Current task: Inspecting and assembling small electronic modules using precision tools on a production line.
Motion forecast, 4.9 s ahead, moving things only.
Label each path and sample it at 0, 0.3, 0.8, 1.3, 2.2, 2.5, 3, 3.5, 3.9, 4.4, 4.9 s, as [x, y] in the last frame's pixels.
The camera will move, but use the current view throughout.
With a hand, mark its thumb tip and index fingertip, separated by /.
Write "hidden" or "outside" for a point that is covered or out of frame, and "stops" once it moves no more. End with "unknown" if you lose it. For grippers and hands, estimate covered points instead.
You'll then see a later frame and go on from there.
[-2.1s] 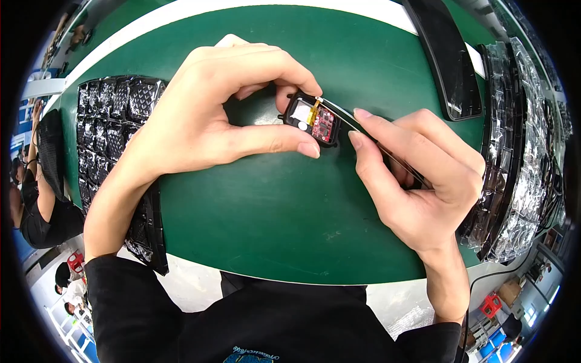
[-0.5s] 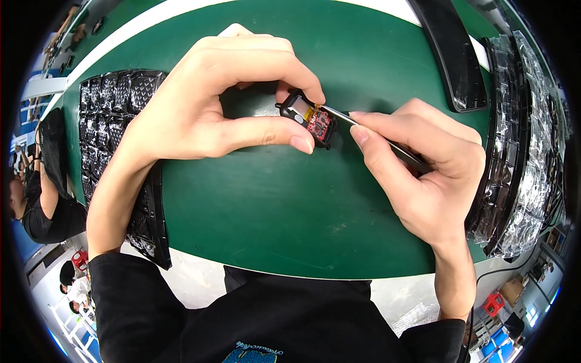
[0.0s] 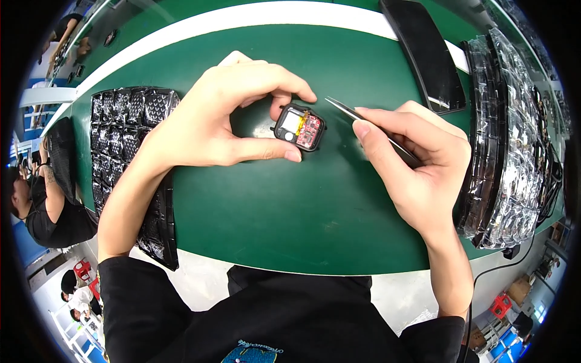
metal tweezers: [372, 130] [367, 120] [335, 109] [330, 107] [322, 105] [326, 109] [338, 112] [358, 125] [372, 128] [385, 115] [381, 123]
black watch module with red circuit board: [300, 128] [293, 124] outside [538, 223] [532, 220] [535, 220] stops
black watch module with red circuit board: hidden hidden hidden hidden hidden hidden [130, 16] [130, 16] [154, 9] [317, 96] [322, 101]
left hand: [287, 162]/[306, 104] [285, 148]/[300, 104] outside [527, 227]/[542, 213] [525, 219]/[536, 206] [527, 218]/[538, 211] [544, 180]/[556, 181] [158, 18]/[146, 3] [170, 9]/outside [309, 133]/[342, 48] [307, 125]/[335, 76]
right hand: [362, 128]/[357, 113] [360, 121]/[357, 109] [333, 113]/[329, 102] [328, 99]/[333, 70] [324, 100]/[327, 105] [329, 105]/[333, 110] [339, 110]/[341, 109] [347, 126]/[345, 111] [360, 124]/[360, 110] [374, 115]/[372, 98] [373, 124]/[375, 110]

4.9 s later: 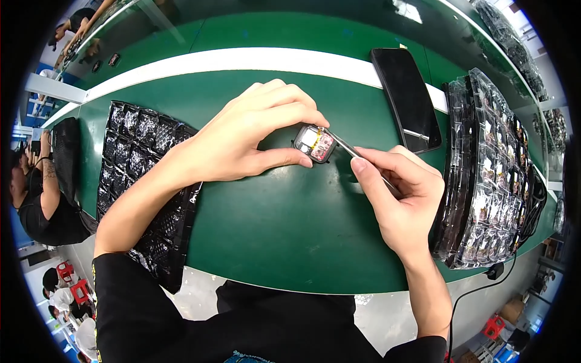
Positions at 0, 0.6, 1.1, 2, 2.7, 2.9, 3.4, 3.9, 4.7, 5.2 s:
metal tweezers: [363, 163] [358, 178] [359, 177] [357, 178] [354, 182] [356, 183] [366, 166] [351, 145] [346, 149] [366, 160]
black watch module with red circuit board: [315, 143] [318, 164] [314, 162] [311, 164] [307, 168] [307, 168] [302, 164] [278, 76] [504, 168] [504, 168]
left hand: [301, 163]/[327, 123] [298, 192]/[319, 145] [296, 191]/[319, 143] [290, 193]/[312, 146] [292, 197]/[310, 156] [293, 196]/[311, 155] [294, 186]/[317, 150] [285, 99]/[295, 62] [515, 185]/[524, 179] [444, 35]/[448, 25]
right hand: [356, 164]/[359, 152] [354, 175]/[349, 166] [351, 173]/[349, 162] [350, 178]/[346, 165] [347, 182]/[343, 169] [347, 182]/[343, 171] [357, 163]/[356, 154] [347, 147]/[344, 140] [344, 151]/[340, 147] [358, 159]/[357, 147]

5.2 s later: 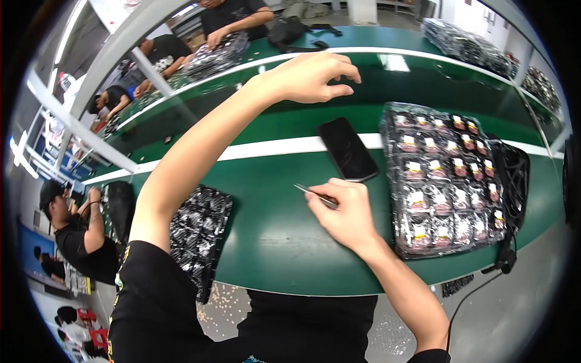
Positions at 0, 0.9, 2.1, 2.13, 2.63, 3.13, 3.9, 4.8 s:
metal tweezers: [318, 195] [328, 184] [322, 206] [321, 206] [318, 208] stops
black watch module with red circuit board: [168, 139] [265, 189] [280, 197] stops
left hand: [349, 93]/[354, 81] [279, 208]/[291, 180] [284, 223]/[295, 194] [284, 223]/[295, 194] [284, 225]/[294, 194] [282, 222]/[292, 192] [282, 218]/[290, 192] [282, 217]/[289, 193]
right hand: [311, 195]/[311, 189] [323, 185]/[322, 181] [318, 206]/[316, 201] [318, 206]/[315, 202] [313, 207]/[310, 202] [314, 206]/[312, 201] [316, 205]/[312, 201] [313, 207]/[307, 197]

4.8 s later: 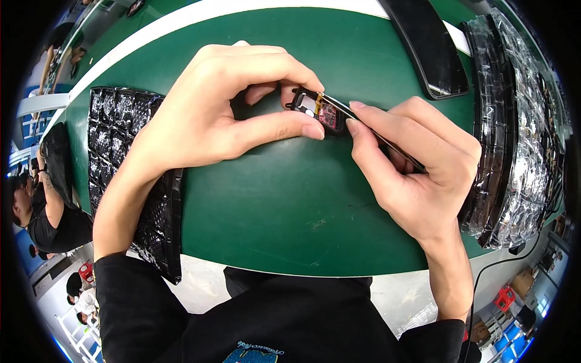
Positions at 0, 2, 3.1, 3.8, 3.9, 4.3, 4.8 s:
metal tweezers: [374, 132] [372, 137] [348, 136] [349, 137] [350, 136] [353, 136] [389, 118]
black watch module with red circuit board: [319, 111] [308, 121] stops
left hand: [295, 137]/[313, 89] [290, 152]/[312, 104] [295, 148]/[313, 105] [293, 149]/[311, 104] [292, 149]/[312, 104] [291, 153]/[312, 105] [287, 156]/[313, 96]
right hand: [363, 126]/[358, 107] [362, 137]/[356, 122] [354, 142]/[356, 139] [355, 143]/[356, 139] [354, 144]/[356, 140] [355, 142]/[356, 136] [382, 117]/[380, 100]

